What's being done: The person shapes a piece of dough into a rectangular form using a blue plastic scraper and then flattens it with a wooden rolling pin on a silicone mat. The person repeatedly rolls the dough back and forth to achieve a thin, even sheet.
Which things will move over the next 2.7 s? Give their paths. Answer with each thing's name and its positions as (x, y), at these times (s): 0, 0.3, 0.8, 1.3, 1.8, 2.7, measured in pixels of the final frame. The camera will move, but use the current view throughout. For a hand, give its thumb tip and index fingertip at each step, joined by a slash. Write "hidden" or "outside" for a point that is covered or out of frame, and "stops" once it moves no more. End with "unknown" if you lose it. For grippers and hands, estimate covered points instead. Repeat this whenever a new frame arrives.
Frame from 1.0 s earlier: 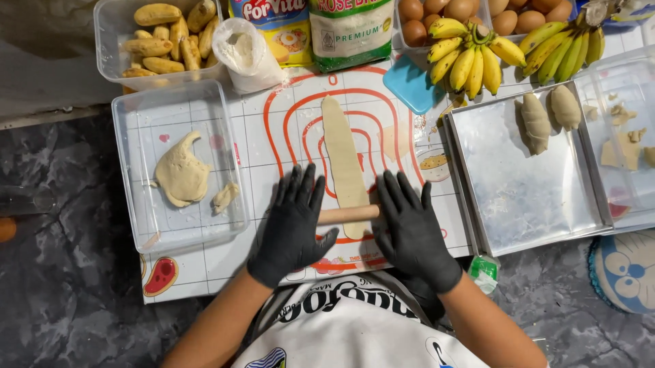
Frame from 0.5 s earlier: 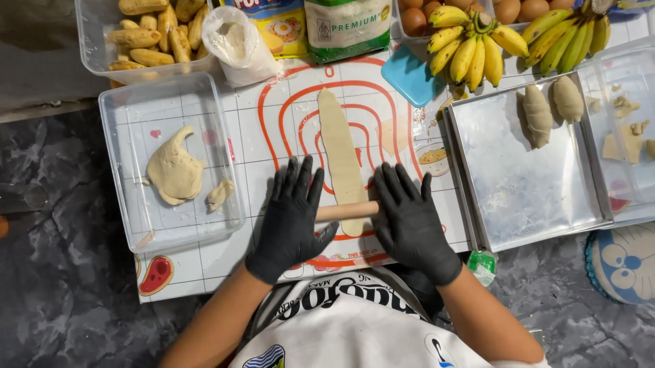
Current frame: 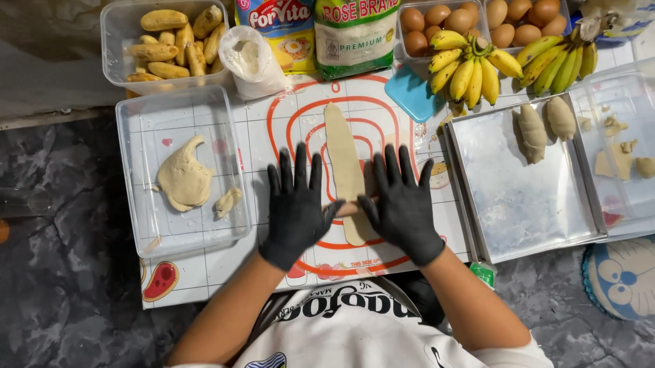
wooden rolling pin: (347, 208) (346, 209) (339, 192) (335, 168) (333, 163) (336, 170)
left hand: (343, 202)/(318, 154) (340, 207)/(315, 164) (326, 210)/(306, 171) (322, 207)/(300, 167) stops
right hand: (358, 197)/(374, 155) (363, 196)/(373, 159) (348, 162)/(360, 128) (337, 122)/(348, 84) (332, 115)/(347, 81) (344, 126)/(364, 88)

